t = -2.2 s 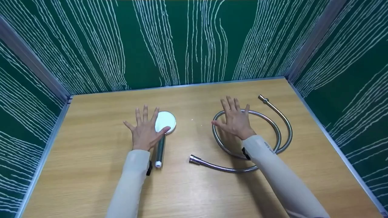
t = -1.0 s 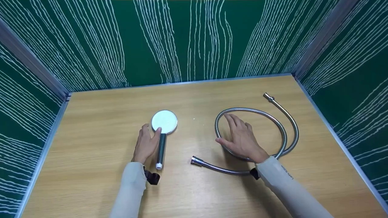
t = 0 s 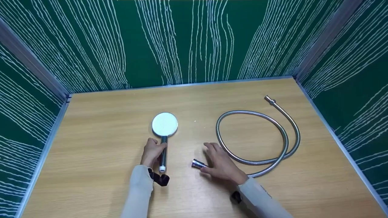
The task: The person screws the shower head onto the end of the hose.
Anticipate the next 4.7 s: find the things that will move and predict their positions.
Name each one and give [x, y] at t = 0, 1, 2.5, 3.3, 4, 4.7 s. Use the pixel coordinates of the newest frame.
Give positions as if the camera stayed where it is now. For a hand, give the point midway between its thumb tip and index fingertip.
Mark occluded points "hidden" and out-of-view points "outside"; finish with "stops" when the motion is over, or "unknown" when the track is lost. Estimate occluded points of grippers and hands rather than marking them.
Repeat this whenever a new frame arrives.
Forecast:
chrome shower head with white face: [164, 132] [164, 137] [160, 131] [153, 133] [153, 137] [148, 144]
right hand: [210, 155] [207, 165] [206, 171] [201, 175] stops

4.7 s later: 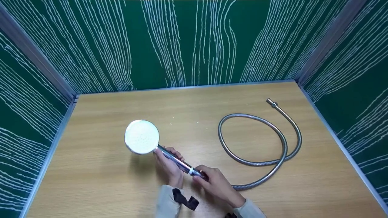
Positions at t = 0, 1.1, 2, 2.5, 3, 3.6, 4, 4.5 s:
chrome shower head with white face: [152, 143] [150, 155] [148, 153] stops
left hand: [168, 146] [175, 152] [174, 150] stops
right hand: [200, 174] [205, 174] [207, 172] [206, 170] stops

